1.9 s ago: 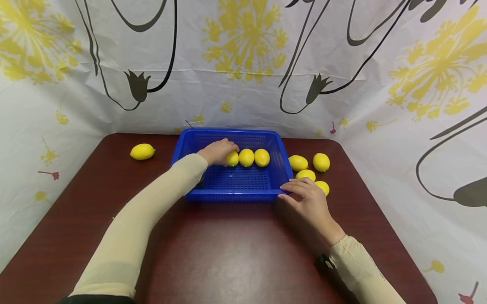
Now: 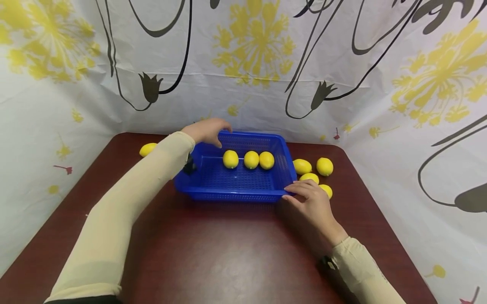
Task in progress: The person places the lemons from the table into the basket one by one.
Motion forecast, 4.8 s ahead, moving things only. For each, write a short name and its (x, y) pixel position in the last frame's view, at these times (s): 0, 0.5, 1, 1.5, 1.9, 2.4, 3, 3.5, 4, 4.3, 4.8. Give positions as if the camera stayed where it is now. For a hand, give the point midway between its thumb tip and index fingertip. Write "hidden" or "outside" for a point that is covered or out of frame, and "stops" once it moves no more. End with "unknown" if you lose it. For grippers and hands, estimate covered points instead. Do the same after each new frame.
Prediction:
left hand: (231, 141) (219, 136) (194, 128) (174, 127) (167, 132) (160, 142) (158, 150) (158, 151) (163, 150) stops

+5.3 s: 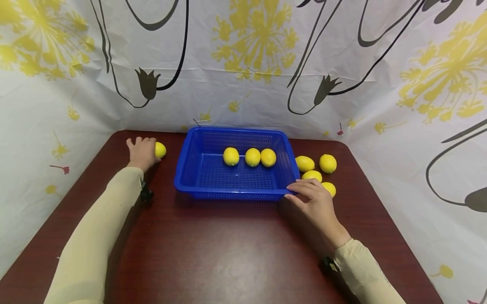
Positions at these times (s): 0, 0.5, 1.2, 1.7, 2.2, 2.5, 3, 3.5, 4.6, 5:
yellow lemon: (158, 149) (159, 137) (177, 124) (195, 125) (211, 140) (215, 148) (218, 154) (222, 156) stops
left hand: (161, 150) (163, 139) (180, 124) (200, 126) (217, 142) (220, 149) (223, 154) (226, 157) stops

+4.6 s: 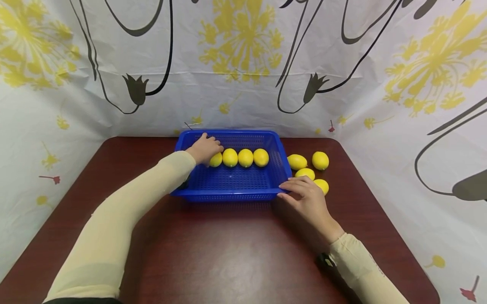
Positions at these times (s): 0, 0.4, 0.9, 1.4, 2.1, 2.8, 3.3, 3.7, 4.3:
left hand: (219, 160) (219, 160) (219, 160) (218, 159) (215, 153) (204, 141) (184, 155) (177, 177) (178, 194)

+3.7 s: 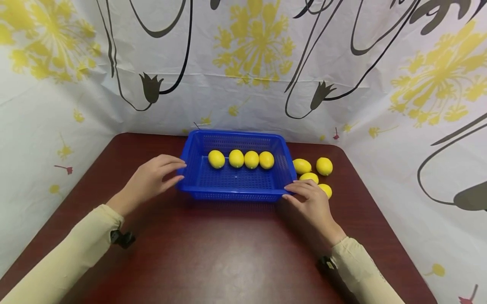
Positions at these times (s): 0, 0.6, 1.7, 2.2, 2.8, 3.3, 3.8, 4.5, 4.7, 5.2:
yellow lemon: (309, 180) (309, 180) (309, 180) (308, 181) (308, 180) (308, 179) (308, 178) (313, 163) (313, 159) (303, 151)
left hand: (188, 173) (188, 190) stops
right hand: (289, 193) (289, 192) (314, 175) (312, 179) (312, 180) (312, 180) (312, 178) (318, 165) (317, 161) (306, 152)

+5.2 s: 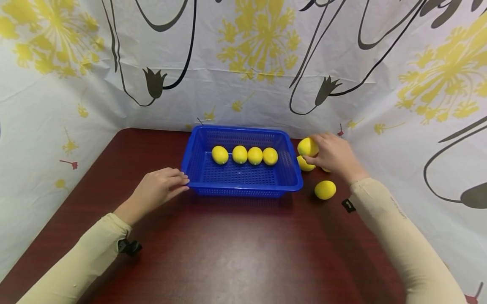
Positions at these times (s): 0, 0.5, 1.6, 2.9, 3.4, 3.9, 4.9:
yellow lemon: (307, 148) (288, 137) (237, 132) (209, 144) (206, 147) (209, 148) (207, 152)
right hand: (311, 149) (290, 139) (239, 134) (214, 147) (211, 149) stops

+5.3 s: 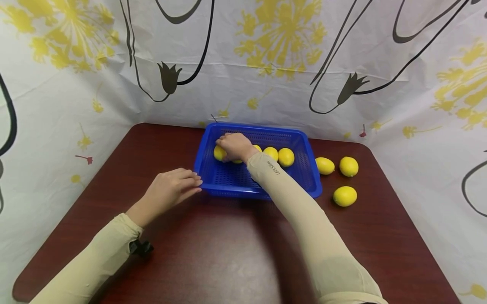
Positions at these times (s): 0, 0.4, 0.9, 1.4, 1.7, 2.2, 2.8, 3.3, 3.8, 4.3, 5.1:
right hand: (225, 154) (225, 155) (226, 155) (233, 144) (241, 136) (257, 134) (282, 144) (316, 158) (340, 176) (345, 194) (343, 195)

